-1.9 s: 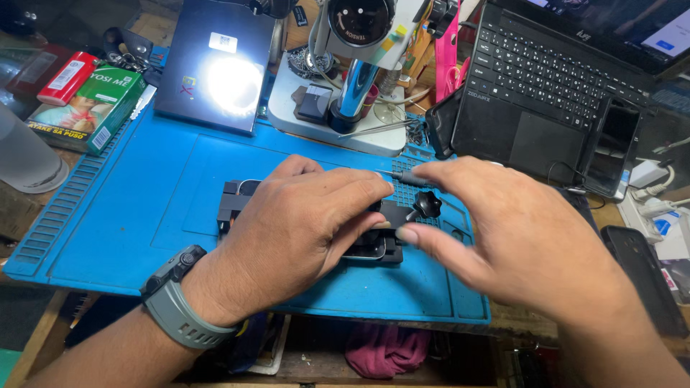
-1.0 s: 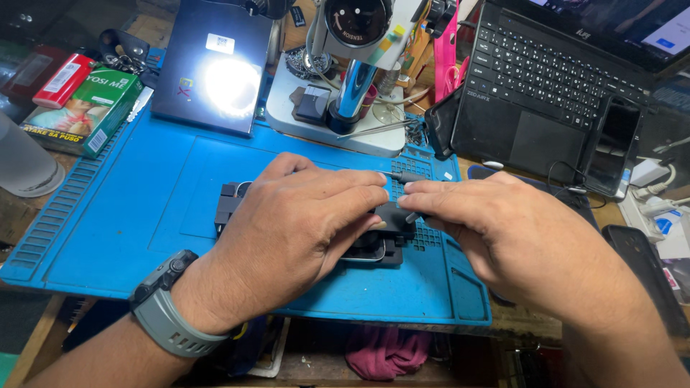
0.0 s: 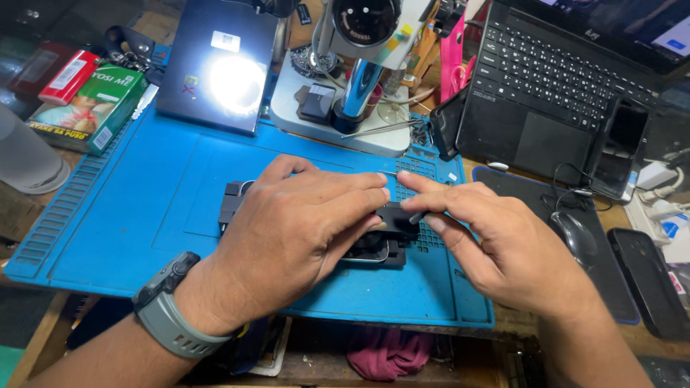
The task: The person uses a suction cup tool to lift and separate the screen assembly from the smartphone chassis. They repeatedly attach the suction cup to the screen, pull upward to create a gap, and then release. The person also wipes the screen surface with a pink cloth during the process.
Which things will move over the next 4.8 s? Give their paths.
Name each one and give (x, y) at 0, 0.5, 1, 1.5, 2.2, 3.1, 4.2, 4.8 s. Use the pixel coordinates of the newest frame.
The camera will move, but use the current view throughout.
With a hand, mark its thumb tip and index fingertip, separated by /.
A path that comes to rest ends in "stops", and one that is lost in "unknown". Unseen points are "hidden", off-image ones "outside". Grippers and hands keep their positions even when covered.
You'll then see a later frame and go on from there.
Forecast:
left hand: (376, 226)/(384, 195) (375, 226)/(387, 195) (375, 228)/(383, 197) (373, 230)/(378, 199) (349, 281)/(351, 190) (310, 271)/(307, 187) (305, 272)/(304, 181) (305, 272)/(305, 180)
right hand: (435, 228)/(409, 205) (421, 216)/(422, 177) (418, 214)/(424, 181) (431, 224)/(417, 197) (422, 229)/(419, 193) (422, 238)/(439, 197) (424, 228)/(439, 197) (411, 239)/(460, 206)

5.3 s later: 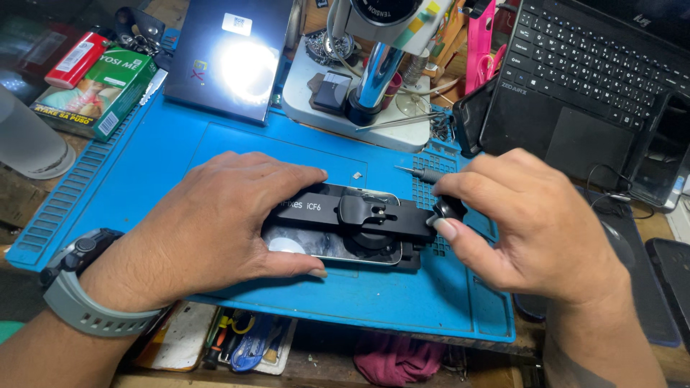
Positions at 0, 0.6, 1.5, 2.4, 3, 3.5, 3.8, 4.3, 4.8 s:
black suction cup screen opener with screw knob: (354, 211) (354, 210) (349, 211) (362, 216) (371, 213) stops
left hand: (317, 272)/(319, 174) (314, 272)/(315, 177) (310, 272)/(312, 176) (338, 220)/(348, 202) (390, 260)/(369, 203) (391, 228)/(383, 189) (389, 228)/(386, 187) (382, 247)/(396, 172) (395, 248)/(404, 163)
right hand: (448, 232)/(459, 204) (429, 220)/(473, 216) (430, 235)/(472, 208) (430, 229)/(448, 193) (430, 230)/(452, 204) (428, 232)/(436, 179) (454, 238)/(441, 193) (477, 227)/(441, 197) (466, 225)/(443, 199)

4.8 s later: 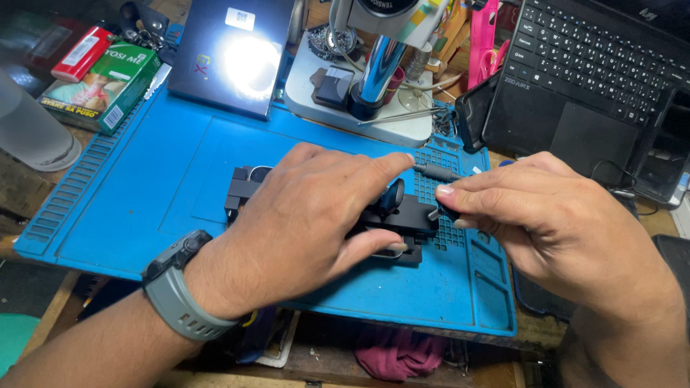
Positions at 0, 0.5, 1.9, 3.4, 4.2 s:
black suction cup screen opener with screw knob: (371, 211) (370, 212) (374, 213) (374, 215) (386, 147)
left hand: (399, 245)/(408, 159) (397, 228)/(395, 197) (392, 245)/(392, 210) (390, 243)/(383, 215) (365, 180)/(361, 117)
right hand: (470, 223)/(447, 195) (470, 225)/(447, 195) (434, 230)/(465, 180) (436, 242)/(461, 178) (598, 130)/(508, 75)

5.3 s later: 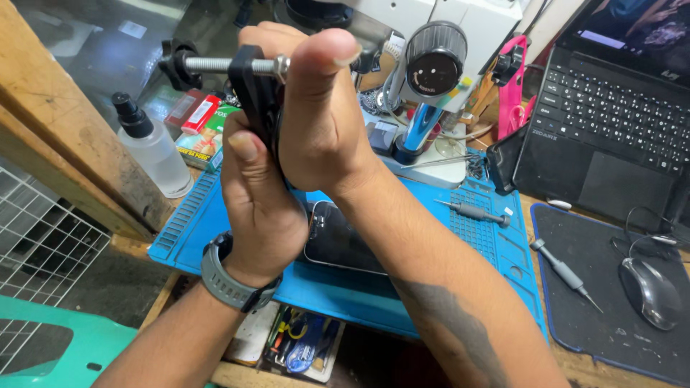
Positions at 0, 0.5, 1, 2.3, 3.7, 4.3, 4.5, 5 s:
black suction cup screen opener with screw knob: (262, 113) (271, 133) (262, 112) (250, 123) (254, 127) (268, 128) (275, 127) (283, 132)
pink cloth: (430, 373) (430, 373) (430, 373) (430, 373) (420, 373) (496, 335) (475, 309) (489, 374)
left hand: (243, 141)/(290, 129) (236, 135)/(289, 142) (238, 142)/(289, 108) (214, 136)/(274, 145) (213, 162)/(275, 159) (240, 144)/(291, 147) (249, 144)/(297, 152) (255, 149)/(302, 157)
right hand: (339, 68)/(286, 103) (366, 8)/outside (291, 102)/(346, 15) (305, 325)/(306, 294) outside (579, 243)/(540, 281) (531, 224)/(502, 227) outside

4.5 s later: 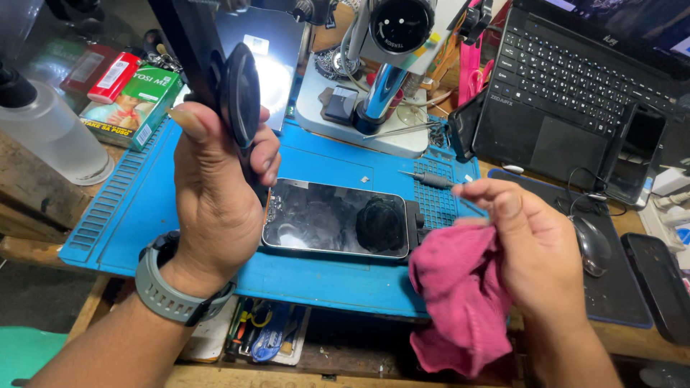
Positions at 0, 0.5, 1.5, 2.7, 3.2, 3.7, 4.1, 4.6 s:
black suction cup screen opener with screw knob: (229, 99) (239, 106) (238, 106) (271, 101) (384, 188) (387, 209) (391, 213) (395, 208)
pink cloth: (461, 296) (465, 348) (359, 228) (377, 202) (408, 350) (425, 340) stops
left hand: (195, 125)/(258, 131) (203, 130)/(264, 137) (225, 141)/(266, 133) (255, 138)/(272, 107) (398, 208)/(359, 183) (392, 231)/(359, 204) (392, 244)/(392, 184) (391, 225)/(396, 185)
right hand: (512, 203)/(482, 207) (522, 371)/(540, 358) (343, 327)/(358, 229) (315, 304)/(379, 185) (427, 375)/(422, 350) (495, 302)/(510, 264) (429, 222)/(442, 210) (463, 237)/(448, 195)

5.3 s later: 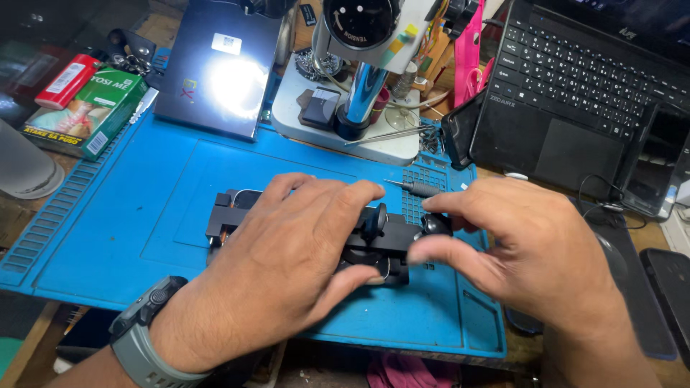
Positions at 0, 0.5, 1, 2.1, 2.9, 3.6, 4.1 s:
left hand: (377, 277)/(378, 187) (376, 272)/(386, 173) (379, 256)/(392, 181) (381, 248)/(395, 206) (381, 247)/(390, 209) (371, 251)/(394, 215) (326, 274)/(338, 220)
right hand: (418, 251)/(421, 196) (426, 265)/(415, 210) (444, 258)/(429, 217) (433, 251)/(419, 215) (450, 248)/(433, 227) (443, 247)/(431, 224) (444, 248)/(429, 222)

